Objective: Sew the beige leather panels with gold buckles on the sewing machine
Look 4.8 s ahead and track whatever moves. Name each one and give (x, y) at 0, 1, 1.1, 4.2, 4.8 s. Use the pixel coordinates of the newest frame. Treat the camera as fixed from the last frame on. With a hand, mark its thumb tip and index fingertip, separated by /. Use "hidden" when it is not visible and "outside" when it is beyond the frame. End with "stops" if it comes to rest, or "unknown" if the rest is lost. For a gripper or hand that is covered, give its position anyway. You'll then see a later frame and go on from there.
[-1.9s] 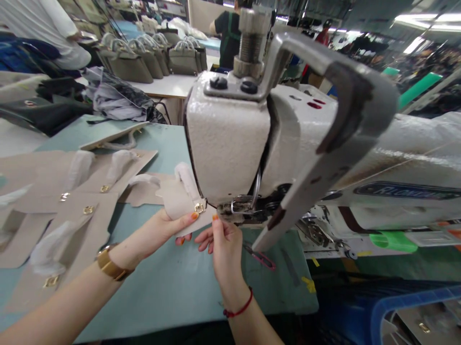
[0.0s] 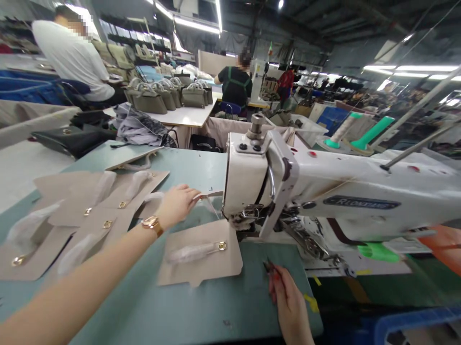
beige leather panel with wrapped handle and gold buckles: (200, 253) (200, 253) (200, 253) (179, 236) (187, 226)
beige leather panel with wrapped handle: (210, 199) (224, 110) (238, 102) hidden hidden
pink thread snips: (274, 273) (266, 284) (265, 279) (269, 256) (269, 256)
left hand: (202, 200)/(199, 202) (201, 165)/(198, 151) (208, 171)/(207, 153) (219, 237)/(221, 226) unknown
right hand: (275, 276)/(269, 270) (264, 289)/(260, 289) (263, 284)/(261, 282) (231, 250)/(223, 267) (232, 233)/(225, 250)

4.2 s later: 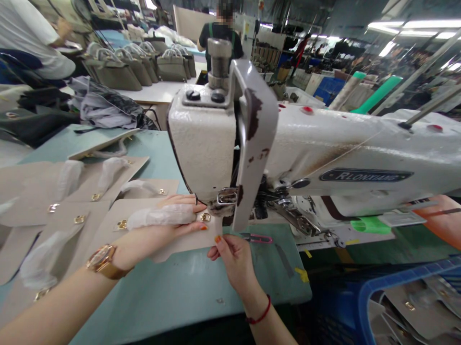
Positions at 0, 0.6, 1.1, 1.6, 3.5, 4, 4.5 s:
beige leather panel with wrapped handle and gold buckles: (160, 226) (168, 214) (184, 216) (172, 223) (193, 223) (164, 252) (185, 287)
right hand: (218, 236)/(211, 253) (218, 219)/(212, 237) (217, 215)/(210, 230) (218, 220)/(210, 236) (222, 229)/(211, 227) (204, 220)/(198, 233) (211, 227)/(210, 242)

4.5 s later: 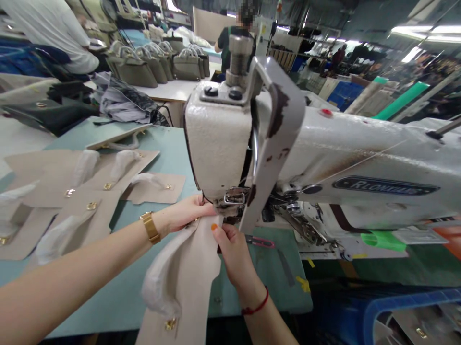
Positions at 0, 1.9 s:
beige leather panel with wrapped handle and gold buckles: (184, 283) (206, 267)
left hand: (222, 212)/(222, 213) (215, 223)/(215, 214)
right hand: (214, 226)/(211, 241) (220, 237)/(221, 252)

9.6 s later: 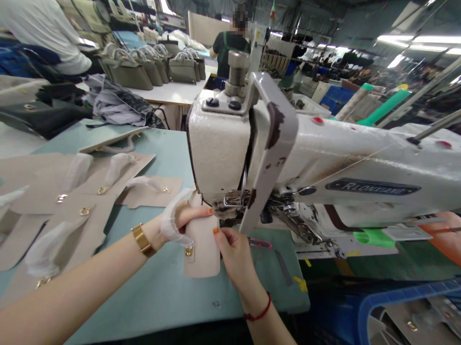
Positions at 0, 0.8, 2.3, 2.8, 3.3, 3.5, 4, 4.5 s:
beige leather panel with wrapped handle and gold buckles: (200, 235) (201, 230) (206, 227) (204, 226) (195, 225) (197, 223) (197, 225) (195, 221)
right hand: (216, 229)/(213, 248) (216, 227)/(214, 243) (229, 223)/(225, 229) (221, 223)/(217, 237) (218, 226)/(214, 239) (218, 233)/(212, 253) (217, 239)/(212, 256) (217, 238)/(212, 256)

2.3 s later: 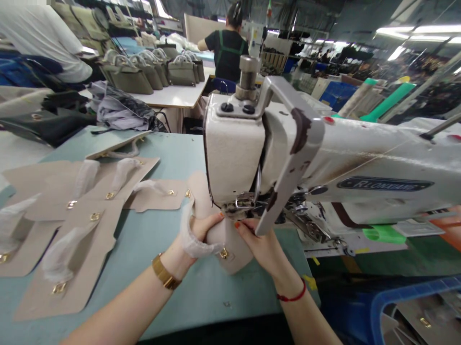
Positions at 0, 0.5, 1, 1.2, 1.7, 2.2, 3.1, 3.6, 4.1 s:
beige leather panel with wrapped handle and gold buckles: (215, 228) (212, 227) (204, 226) (206, 225) (206, 227) (204, 223) (199, 211) (196, 205) (190, 218)
right hand: (238, 223)/(233, 230) (229, 224)/(225, 238) (227, 227)/(223, 240) (227, 234)/(222, 254) (226, 241)/(222, 257) (227, 239)/(222, 257) (221, 241)/(211, 252) (217, 248)/(209, 260) (230, 242)/(227, 260)

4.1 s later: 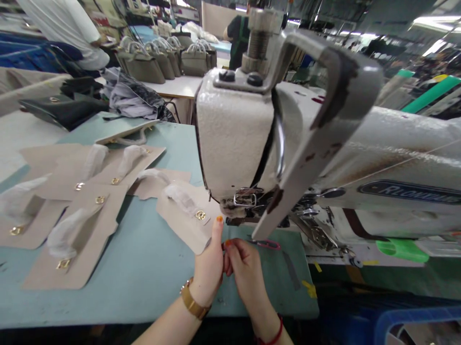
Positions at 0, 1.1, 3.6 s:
beige leather panel with wrapped handle and gold buckles: (189, 211) (175, 228) (181, 213)
left hand: (218, 217)/(220, 219) (211, 237)/(218, 209) (220, 214)/(217, 228)
right hand: (228, 239)/(224, 257) (227, 223)/(227, 242) (225, 231)/(212, 245)

